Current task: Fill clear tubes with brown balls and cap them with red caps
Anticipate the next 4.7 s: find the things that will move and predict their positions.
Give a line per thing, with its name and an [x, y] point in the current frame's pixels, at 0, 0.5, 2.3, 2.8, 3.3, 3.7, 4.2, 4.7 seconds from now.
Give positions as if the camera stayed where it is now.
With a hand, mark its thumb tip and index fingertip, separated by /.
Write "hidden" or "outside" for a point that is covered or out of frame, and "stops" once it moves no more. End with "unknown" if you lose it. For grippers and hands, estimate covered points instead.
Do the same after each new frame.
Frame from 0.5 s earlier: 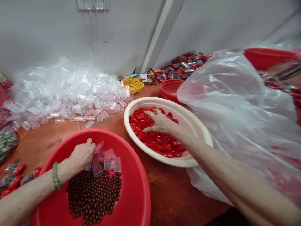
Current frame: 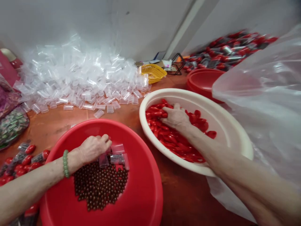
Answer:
bunch of clear tubes: [113, 156] [115, 156] [86, 149] stops
handful of red caps: [165, 115] hidden [100, 150] stops
clear plastic tube: hidden hidden [94, 161] [84, 197] [96, 168] [98, 167] [99, 162] [100, 162]
left hand: [102, 143]/[107, 144] [102, 153]/[108, 147] [92, 163]/[96, 157] [84, 200]/[86, 195] [59, 193]/[64, 187] [66, 192]/[70, 188] [65, 192]/[69, 189] [65, 192]/[68, 191]

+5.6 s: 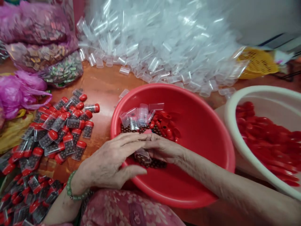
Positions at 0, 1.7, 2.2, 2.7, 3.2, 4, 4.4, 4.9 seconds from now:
clear plastic tube: hidden [151, 154] [146, 152] [147, 149] [157, 155] [151, 152] stops
red cap: hidden hidden [181, 152] [162, 143] [171, 145] [169, 148] [170, 144] [181, 141]
left hand: [146, 167]/[155, 144] [164, 166]/[162, 157] [169, 159]/[155, 150] [157, 152]/[155, 134] [163, 158]/[168, 136] [156, 156]/[163, 143] [156, 155]/[163, 143] [158, 154]/[164, 144]

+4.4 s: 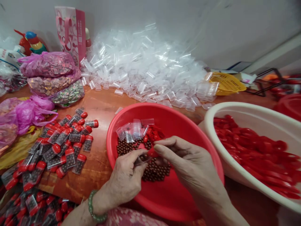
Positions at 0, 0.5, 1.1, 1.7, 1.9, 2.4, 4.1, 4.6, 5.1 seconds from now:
clear plastic tube: [142, 159] [143, 160] [136, 159] [138, 162] [135, 161] [137, 161] [161, 174] hidden hidden
red cap: [152, 152] [162, 150] [147, 152] [154, 150] [144, 154] [143, 155] [164, 166] [133, 166] [108, 166]
left hand: [146, 164]/[151, 153] [147, 163]/[152, 154] [147, 158]/[151, 154] [156, 171]/[147, 164] [158, 170]/[147, 163] [158, 169]/[139, 157] [206, 207]/[174, 199] unknown
right hand: [156, 147]/[157, 148] [160, 145]/[162, 147] [151, 148]/[150, 153] [153, 153]/[148, 146] [145, 156]/[141, 152] [143, 159]/[135, 153] [164, 187]/[161, 162] unknown

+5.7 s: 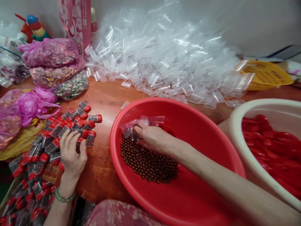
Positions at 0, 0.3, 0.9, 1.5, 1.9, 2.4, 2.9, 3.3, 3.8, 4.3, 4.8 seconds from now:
clear plastic tube: [80, 144] [81, 159] stops
red cap: [91, 155] [84, 152] stops
clear plastic tube: [135, 134] [134, 139] [143, 171] [146, 161] [147, 156] [153, 162] [155, 170] [153, 169] [159, 173] [159, 170] [155, 163]
handful of brown balls: hidden hidden hidden hidden [150, 181] [189, 165] [184, 172] [187, 166] hidden hidden hidden
left hand: [85, 141]/[82, 135] [106, 155]/[108, 149] [132, 171]/[130, 158] [145, 165]/[151, 154] [143, 158]/[148, 153] [151, 167]/[155, 164] [161, 179]/[163, 176] [160, 177]/[167, 176] [166, 185]/[171, 184] [165, 180]/[171, 176] [158, 170]/[163, 167]
right hand: [139, 141]/[134, 134] [136, 145]/[131, 139] [142, 175]/[136, 169] [157, 162]/[160, 167] [141, 185]/[145, 186] [182, 146]/[172, 156] [201, 154]/[177, 156] [204, 153]/[180, 158] [217, 161]/[193, 170] [182, 153]/[176, 155] [162, 146]/[165, 142]

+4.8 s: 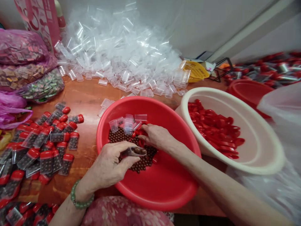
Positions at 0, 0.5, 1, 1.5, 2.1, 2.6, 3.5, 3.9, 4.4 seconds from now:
clear plastic tube: [135, 152] [131, 161] [137, 165] [134, 156] [137, 157] [141, 163] [137, 160] [138, 159] [139, 161]
red cap: hidden [150, 132] [157, 153] [155, 146] [154, 162] [155, 152] [142, 150] [142, 148] [142, 155]
left hand: [138, 157]/[141, 154] [142, 168]/[137, 161] [155, 177]/[144, 169] [155, 165]/[140, 154] [158, 168]/[144, 156] [162, 174]/[150, 165] [157, 167]/[147, 160] [151, 168]/[152, 156] [148, 170]/[149, 165]
right hand: [140, 136]/[141, 132] [149, 125]/[150, 130] [166, 131]/[156, 139] [162, 139]/[154, 141] [161, 171]/[145, 160] [162, 156]/[147, 146] [148, 151]/[141, 146] [146, 151]/[142, 147] [145, 158]/[142, 157]

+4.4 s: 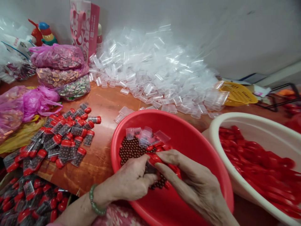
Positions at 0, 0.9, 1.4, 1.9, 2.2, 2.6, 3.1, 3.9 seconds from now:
clear plastic tube: [150, 168] [149, 162] [149, 160] [150, 163] [147, 164] [154, 181] [161, 190] [145, 178]
red cap: [156, 160] [152, 153] [152, 151] [156, 154] [155, 156] [160, 174] [165, 182] hidden
left hand: [159, 179]/[161, 174] [169, 171]/[157, 173] [166, 168]/[157, 171] [173, 177]/[162, 168] [170, 179]/[160, 175] [180, 202]/[164, 194] outside/[170, 206] [142, 170]/[151, 174]
right hand: [159, 165]/[156, 162] [144, 172]/[153, 146] [145, 168]/[151, 140] [154, 157]/[154, 150] [156, 159]/[156, 154] [152, 191]/[158, 172] [155, 195]/[161, 173] unknown

